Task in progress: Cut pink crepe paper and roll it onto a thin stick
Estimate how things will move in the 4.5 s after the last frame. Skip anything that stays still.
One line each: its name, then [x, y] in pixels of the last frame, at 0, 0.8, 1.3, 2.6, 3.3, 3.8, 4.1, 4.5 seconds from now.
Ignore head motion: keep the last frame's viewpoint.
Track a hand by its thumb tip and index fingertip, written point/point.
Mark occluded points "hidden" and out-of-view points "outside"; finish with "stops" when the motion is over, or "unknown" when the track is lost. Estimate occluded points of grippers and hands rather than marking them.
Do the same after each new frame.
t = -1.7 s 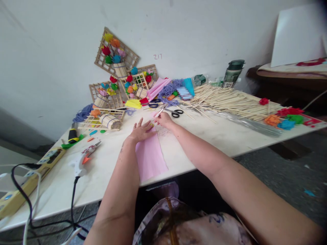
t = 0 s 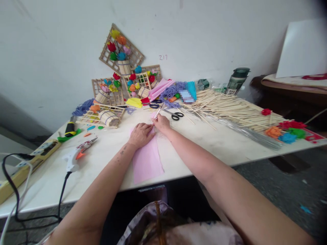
white and pink pen: [158, 113] [156, 113] [153, 111] [149, 111] [149, 112] [149, 112] stops
right hand: [152, 118]/[155, 118] [151, 118]/[153, 118] [148, 119]/[151, 119] stops

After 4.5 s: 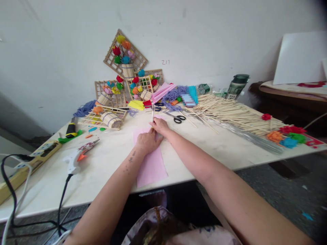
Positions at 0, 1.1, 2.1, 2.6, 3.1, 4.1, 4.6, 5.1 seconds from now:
pink crepe paper strip: [153, 162] [152, 162] [152, 161] [151, 161] [150, 160] [149, 158] stops
left hand: [163, 137]/[157, 130] [162, 136]/[157, 130] [161, 136]/[157, 131] [160, 135]/[154, 131] [157, 133]/[155, 131] [153, 133]/[148, 125] stops

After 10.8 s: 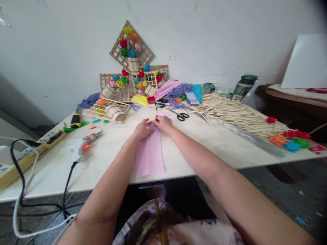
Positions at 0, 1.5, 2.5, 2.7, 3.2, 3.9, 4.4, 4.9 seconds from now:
left hand: [152, 131]/[149, 119] [154, 127]/[154, 126] [148, 124]/[149, 126] [142, 122]/[144, 123] [150, 125]/[149, 127] [148, 124]/[147, 127] [147, 125]/[147, 127] [145, 126]/[146, 126]

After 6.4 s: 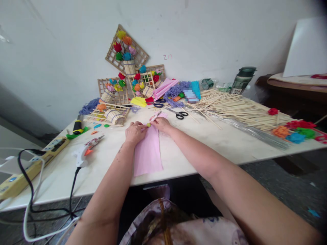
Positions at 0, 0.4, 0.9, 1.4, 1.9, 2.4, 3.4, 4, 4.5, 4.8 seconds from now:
white and pink pen: [155, 116] [156, 116] [156, 116] [156, 116] [157, 114] [158, 114] [156, 110] [154, 110] stops
left hand: [146, 129]/[147, 127] [149, 129]/[148, 127] [149, 128]/[150, 127] [150, 128]/[151, 128] [151, 128]/[151, 127] [151, 128]/[151, 128] stops

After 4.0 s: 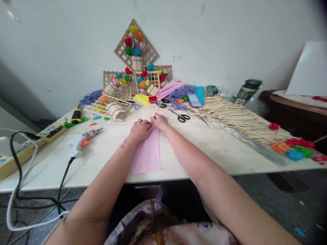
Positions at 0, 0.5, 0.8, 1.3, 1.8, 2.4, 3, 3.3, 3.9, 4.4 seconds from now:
left hand: [153, 128]/[153, 127] [154, 128]/[153, 126] [154, 128]/[153, 127] [153, 128]/[153, 127] [153, 128]/[153, 126] [153, 128]/[153, 126] [153, 128]/[153, 126] [153, 128]/[153, 126] [149, 129]/[149, 119] [149, 129]/[148, 120]

